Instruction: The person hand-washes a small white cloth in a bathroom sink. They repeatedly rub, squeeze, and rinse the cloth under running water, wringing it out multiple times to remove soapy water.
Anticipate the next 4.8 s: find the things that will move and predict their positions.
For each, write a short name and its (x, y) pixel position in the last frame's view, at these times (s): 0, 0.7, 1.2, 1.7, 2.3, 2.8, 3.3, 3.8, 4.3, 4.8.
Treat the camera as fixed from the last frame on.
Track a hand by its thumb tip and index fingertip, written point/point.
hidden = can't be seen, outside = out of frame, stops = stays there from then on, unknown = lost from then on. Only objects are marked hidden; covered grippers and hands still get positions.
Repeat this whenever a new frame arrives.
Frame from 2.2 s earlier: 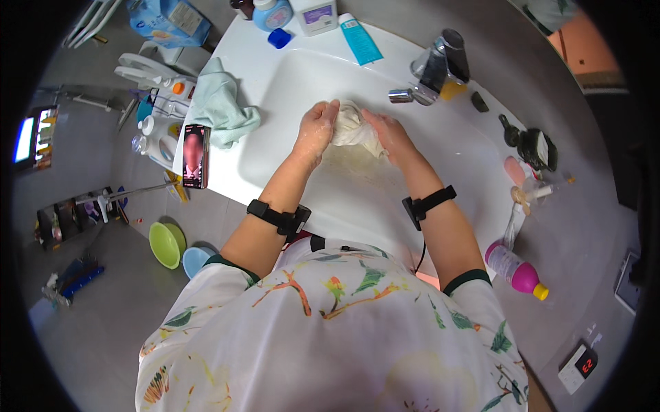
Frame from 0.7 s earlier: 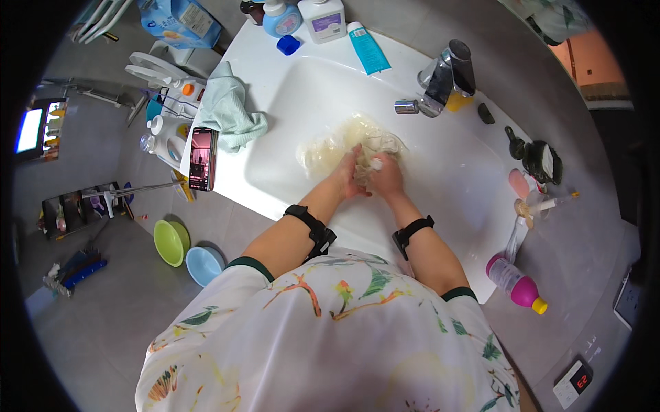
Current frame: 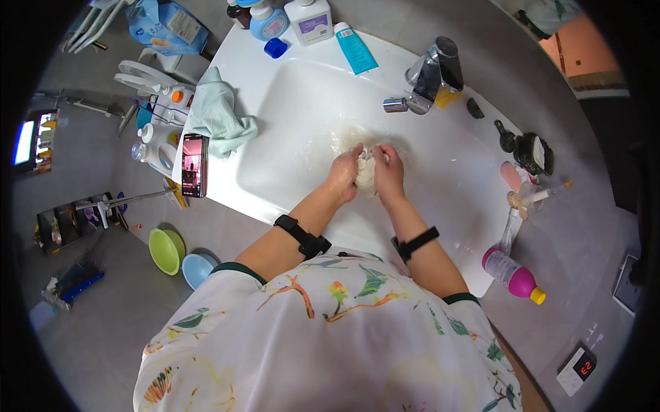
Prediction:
small white cloth: (365, 168) (361, 161) (342, 165) (361, 163) (357, 160) (358, 163) (359, 158) (359, 152) (349, 147) (346, 146)
left hand: (358, 145)/(371, 148) (345, 149)/(329, 136) (344, 135)/(363, 144) (352, 139)/(366, 144) (359, 136)/(367, 142) (357, 144)/(365, 151) (349, 145)/(348, 130) (333, 138)/(328, 130) (328, 135)/(319, 136) (342, 137)/(354, 146)
right hand: (372, 148)/(373, 149) (377, 179)/(379, 163) (343, 189)/(340, 175) (371, 151)/(373, 146) (345, 178)/(346, 165) (365, 141)/(363, 145) (390, 149)/(385, 146) (389, 158)/(403, 153) (366, 161)/(373, 147) (344, 170)/(342, 151)

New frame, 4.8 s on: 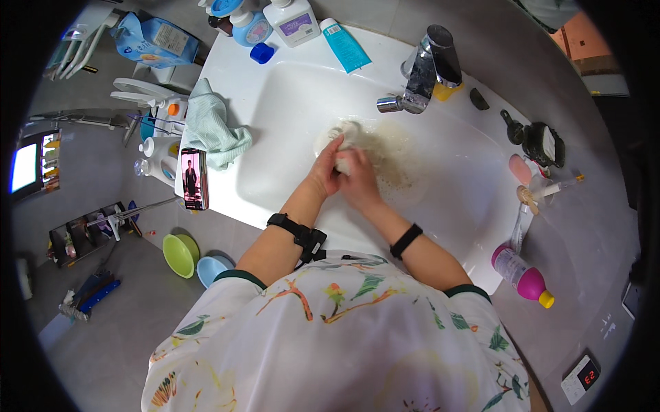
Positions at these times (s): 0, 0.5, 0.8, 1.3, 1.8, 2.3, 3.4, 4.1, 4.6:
small white cloth: (346, 146) (314, 164) (320, 163) (322, 162) (345, 142) (373, 147) (374, 147) (369, 147) (348, 133)
left hand: (341, 138)/(355, 146) (307, 147)/(320, 144) (311, 153)/(331, 142) (314, 147)/(330, 141) (347, 134)/(342, 114) (384, 131)/(391, 98) (370, 123)/(381, 117) (359, 128)/(371, 134) (342, 120)/(358, 118)
right hand: (345, 172)/(342, 152) (379, 175)/(380, 168) (373, 162)/(381, 168) (407, 142)/(410, 153) (462, 100)/(452, 102) (466, 81)/(457, 90) (442, 97)/(434, 100) (369, 121)/(380, 115) (340, 134)/(353, 120)

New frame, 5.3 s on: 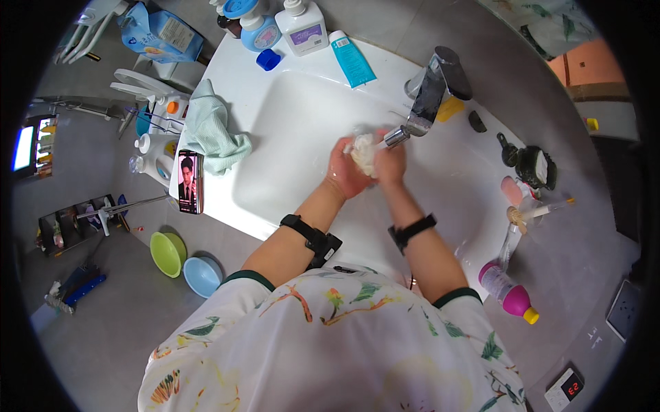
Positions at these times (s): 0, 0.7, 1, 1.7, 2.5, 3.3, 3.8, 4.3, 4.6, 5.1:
small white cloth: (364, 153) (342, 148) (345, 170) (365, 158) (369, 154) (376, 153) (348, 161) (363, 174) (364, 167) (352, 161)
left hand: (351, 134)/(377, 132) (333, 131)/(357, 125) (355, 141)/(370, 139) (348, 135)/(361, 135) (359, 140)/(370, 145) (367, 130)/(378, 134) (346, 145)/(360, 145) (363, 151)/(369, 154) (356, 144)/(369, 150) (350, 146)/(362, 151)
right hand: (378, 136)/(379, 135) (339, 152)/(343, 126) (344, 154)/(343, 144) (379, 134)/(376, 132) (379, 128)/(376, 131) (390, 130)/(390, 127) (345, 162)/(351, 153) (358, 151)/(360, 145) (373, 149)/(366, 144) (356, 150)/(359, 146)

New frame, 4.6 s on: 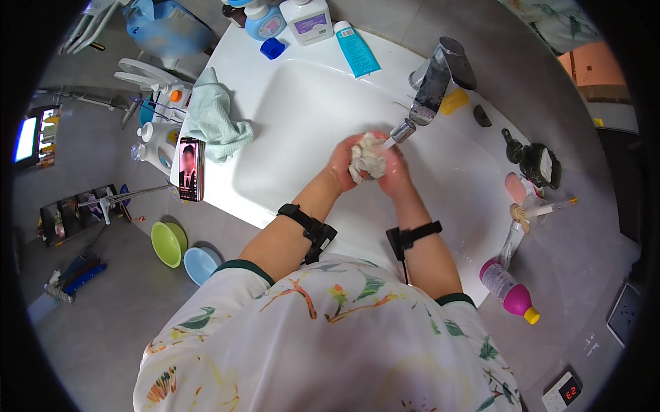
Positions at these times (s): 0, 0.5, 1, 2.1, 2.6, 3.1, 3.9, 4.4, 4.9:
small white cloth: (367, 158) (355, 152) (352, 144) (361, 136) (360, 159) (368, 150) (353, 152) (369, 157) (379, 158)
left hand: (360, 135)/(373, 141) (354, 137)/(366, 142) (358, 142)/(369, 145) (360, 150)/(366, 141) (362, 140)/(375, 144) (341, 122)/(366, 131) (368, 147)/(382, 151) (363, 138)/(377, 146) (371, 140)/(382, 150)
right hand: (377, 140)/(370, 135) (360, 140)/(362, 137) (344, 153)/(348, 149) (348, 163)/(352, 156) (371, 120)/(372, 125) (381, 155)/(385, 144) (377, 139)/(381, 138) (373, 132)/(374, 136) (388, 135)/(386, 136)

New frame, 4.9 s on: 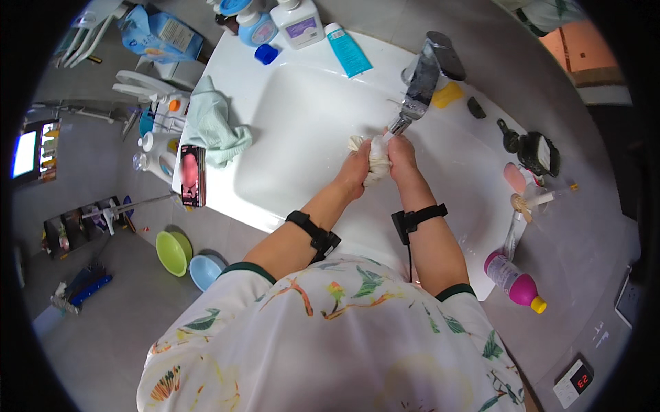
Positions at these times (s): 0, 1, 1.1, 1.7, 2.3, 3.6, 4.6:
small white cloth: (373, 157) (374, 152) (361, 151) (367, 154) (372, 157) (374, 159) (358, 153)
left hand: (364, 139)/(376, 148) (362, 136)/(382, 131) (360, 134)/(380, 128) (385, 140)/(391, 143) (376, 157)/(369, 158) (364, 138)/(372, 143) (362, 139)/(376, 143)
right hand: (381, 133)/(380, 134) (377, 129)/(379, 132) (373, 131)/(375, 133) (360, 150)/(358, 138) (380, 122)/(374, 137) (374, 134)/(374, 137) (373, 135)/(379, 132)

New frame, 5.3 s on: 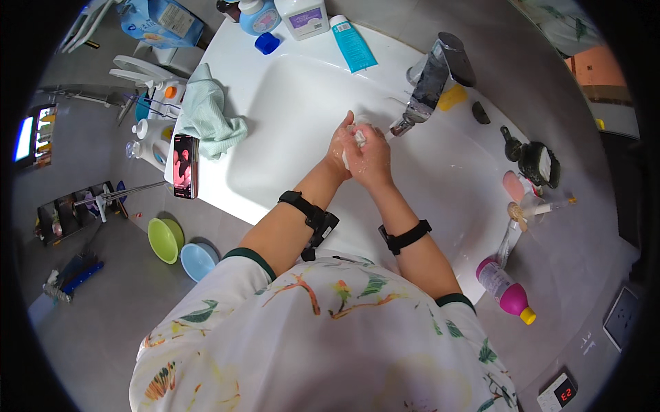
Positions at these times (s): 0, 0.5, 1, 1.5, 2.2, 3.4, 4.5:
small white cloth: (357, 141) (360, 149) (372, 159) (370, 156) hidden (361, 139) (373, 152)
left hand: (358, 122)/(377, 129) (361, 127)/(379, 136) (375, 137)/(383, 142) (352, 136)/(366, 139) (366, 140)/(372, 138) (361, 128)/(376, 131) (366, 132)/(378, 135)
right hand: (352, 128)/(360, 131) (355, 140)/(367, 140) (381, 119)/(381, 129) (397, 131)/(387, 132) (359, 139)/(366, 138) (358, 138)/(367, 131) (381, 123)/(381, 128)

